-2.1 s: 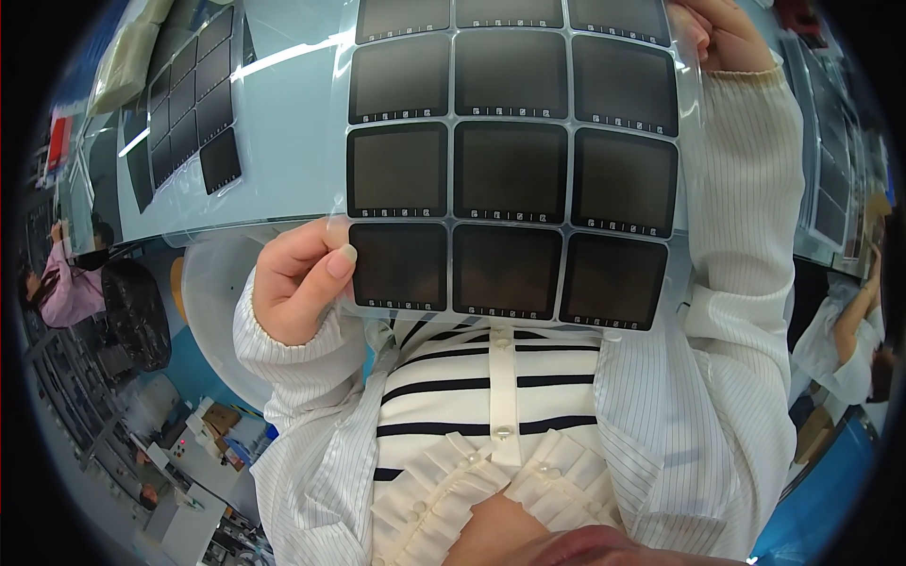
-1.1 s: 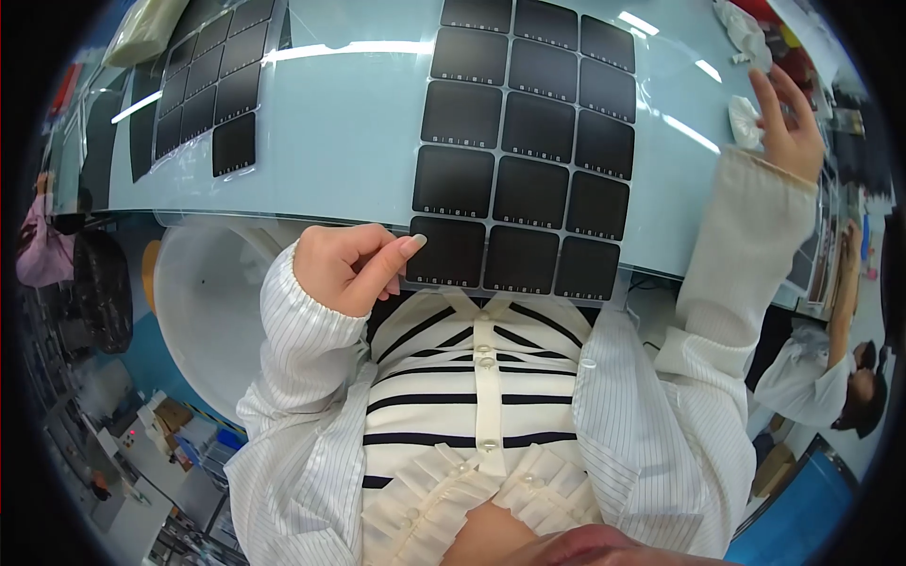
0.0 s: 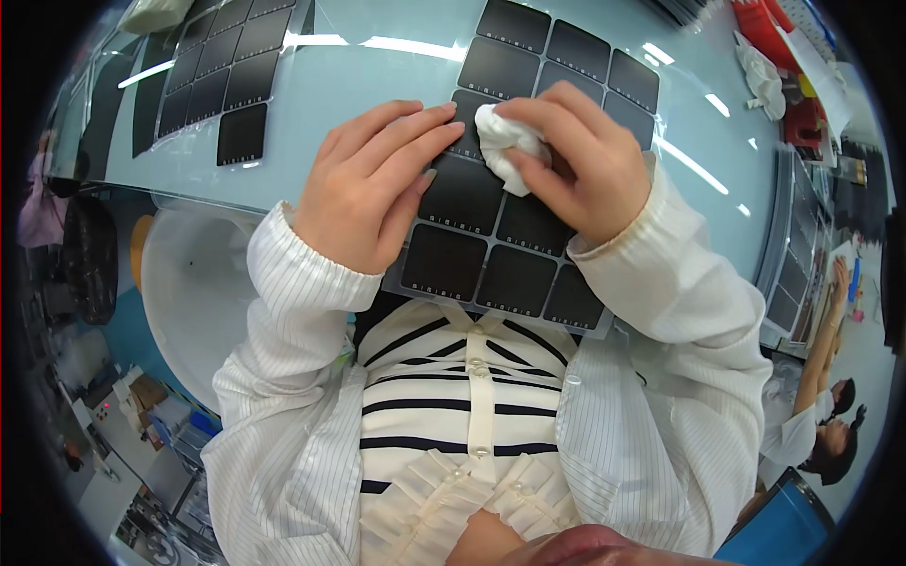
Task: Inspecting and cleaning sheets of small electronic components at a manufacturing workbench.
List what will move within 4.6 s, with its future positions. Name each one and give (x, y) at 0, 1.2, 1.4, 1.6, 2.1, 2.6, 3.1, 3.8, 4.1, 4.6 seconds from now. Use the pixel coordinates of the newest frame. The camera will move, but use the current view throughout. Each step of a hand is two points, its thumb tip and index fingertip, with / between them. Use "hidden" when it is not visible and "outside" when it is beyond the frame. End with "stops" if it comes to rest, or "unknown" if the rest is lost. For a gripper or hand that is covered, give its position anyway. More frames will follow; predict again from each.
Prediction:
small crumpled white wiping cloth: (507, 144) (534, 84) (492, 128) (553, 64) (572, 41) (476, 174) (531, 6) outside (501, 6) (566, 31)
right hand: (550, 128)/(538, 88) (575, 70)/(580, 43) (547, 101)/(548, 65) (572, 70)/(575, 47) (564, 67)/(562, 39) (526, 157)/(494, 125) (534, 36)/(524, 2) (517, 15)/outside (501, 25)/outside (569, 33)/(553, 10)

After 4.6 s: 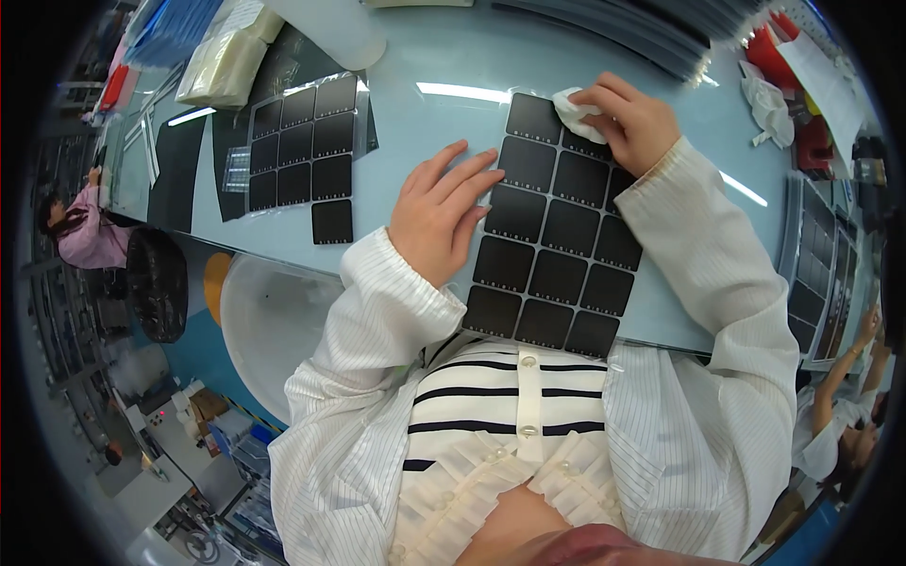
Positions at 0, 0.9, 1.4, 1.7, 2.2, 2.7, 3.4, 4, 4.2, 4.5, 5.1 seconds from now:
clear sheet of black display panels: (569, 228) (569, 228) (569, 228) (569, 228) (569, 228) (568, 229) (568, 229) (568, 229) (568, 229) (568, 229) (558, 207)
small crumpled white wiping cloth: (579, 113) (514, 120) (552, 144) (639, 126) (510, 112) (664, 153) (479, 267) (602, 133) (462, 249) (622, 177) (685, 208)
left hand: (472, 205)/(495, 178) (480, 212)/(499, 177) (475, 205)/(500, 173) (467, 197)/(496, 167) (458, 194)/(493, 155) (465, 186)/(495, 154) (459, 159)/(452, 108) (384, 130)/(421, 102) (377, 124)/(419, 105) (430, 117)/(467, 109) (497, 106)/(483, 94)
right hand: (580, 119)/(564, 103) (538, 109)/(546, 91) (564, 161)/(567, 140) (634, 129)/(635, 112) (531, 119)/(522, 98) (663, 149)/(667, 128) (519, 248)/(508, 231) (580, 137)/(582, 118) (506, 229)/(499, 204) (607, 191)/(613, 166) (688, 221)/(700, 200)

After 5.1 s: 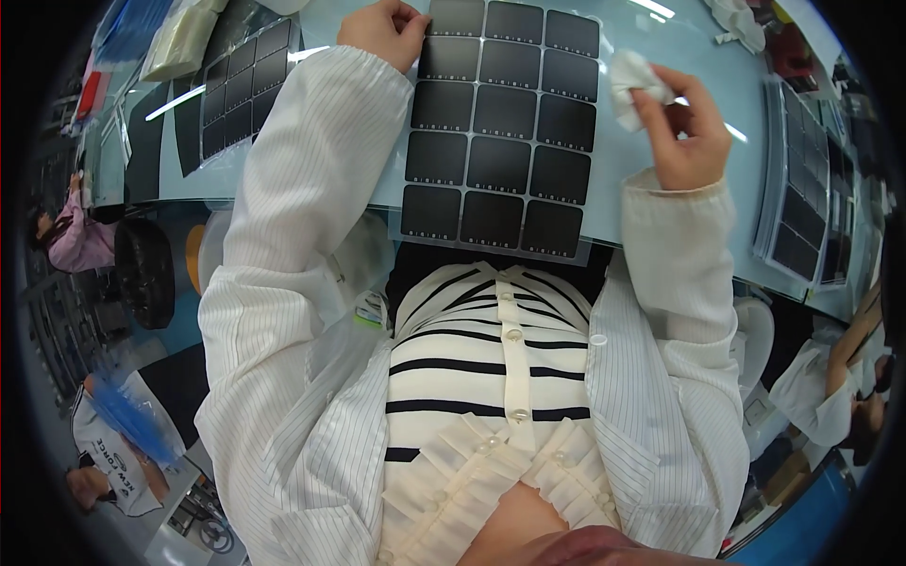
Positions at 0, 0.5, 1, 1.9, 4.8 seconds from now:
clear sheet of black display panels: (504, 113) (500, 60) stops
small crumpled white wiping cloth: (636, 86) (708, 96) (513, 66) (440, 80) (537, 131)
left hand: (426, 20)/(413, 13) outside (393, 103)/(405, 56) (381, 109)/(407, 50) (391, 100)/(407, 55)
right hand: (643, 100)/(652, 77) (709, 107)/(720, 90) (521, 62)/(525, 38) (452, 85)/(447, 64) (534, 125)/(521, 98)

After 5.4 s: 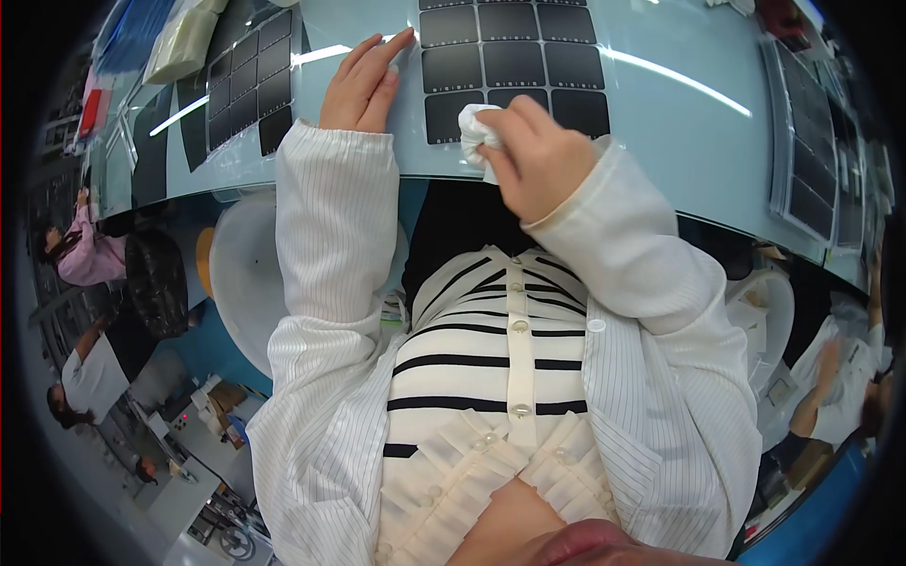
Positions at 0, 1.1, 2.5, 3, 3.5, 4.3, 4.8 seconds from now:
clear sheet of black display panels: (508, 25) (508, 25) (520, 62) (504, 57) (504, 58) (504, 57) (499, 63)
small crumpled white wiping cloth: (480, 137) (710, 60) (710, 60) (710, 60) (569, 150) (575, 142) (703, 79)
left hand: (389, 70)/(408, 39) (413, 51)/(389, 23) (370, 78)/(380, 32) (409, 80)/(403, 44) (408, 82)/(402, 48) (414, 83)/(408, 49) (398, 82)/(398, 52)
right hand: (523, 140)/(520, 109) (628, 66)/(623, 61) (668, 83)/(658, 82) (706, 65)/(722, 52) (611, 155)/(605, 133) (613, 162)/(601, 149) (715, 90)/(722, 69)

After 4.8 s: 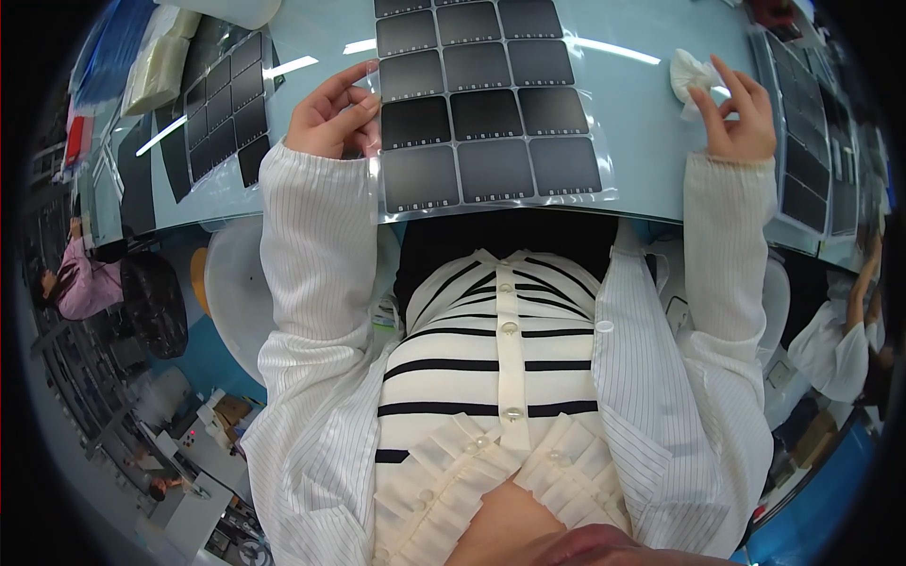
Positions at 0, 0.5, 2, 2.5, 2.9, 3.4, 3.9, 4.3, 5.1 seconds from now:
clear sheet of black display panels: (477, 71) (469, 85) (505, 120) (516, 107) (773, 97) (791, 133) (802, 130) stops
left hand: (373, 104)/(372, 69) (365, 129)/(365, 81) (385, 157)/(385, 98) (428, 156)/(401, 89) (422, 127)/(427, 89) (416, 124)/(421, 93) (413, 123)/(419, 94) (415, 121)/(418, 93) (434, 125)/(441, 94)
right hand: (703, 90)/(711, 67) (596, 120)/(603, 74) (636, 192)/(671, 112) (599, 235)/(619, 169) (820, 243)/(843, 230) (814, 229)/(820, 227) (831, 221)/(842, 230) (796, 163)/(799, 147) unknown

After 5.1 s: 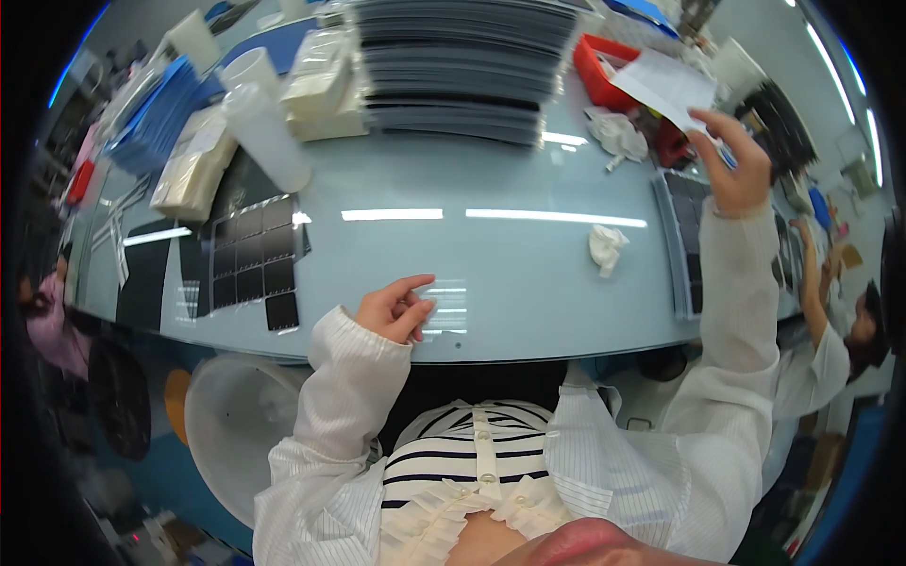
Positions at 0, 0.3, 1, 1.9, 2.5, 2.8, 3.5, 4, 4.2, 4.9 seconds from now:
clear sheet of black display panels: hidden outside outside (441, 291) (510, 308) (512, 312) (504, 312) (487, 318) (491, 325) (473, 323)
left hand: (428, 305)/(431, 281) (427, 301)/(431, 280) (431, 299)/(433, 282) (358, 276)/(415, 254) (417, 309)/(437, 292) (428, 329)/(432, 314) (424, 332)/(419, 327) (394, 332)/(383, 338) (392, 331)/(378, 336) (375, 325)/(363, 336)
right hand: (696, 132)/(697, 108) (543, 9)/outside outside (460, 414)/(459, 401) (605, 281)/(599, 306) (612, 281)/(602, 302) (610, 274)/(601, 299) (589, 287)/(580, 305) unknown

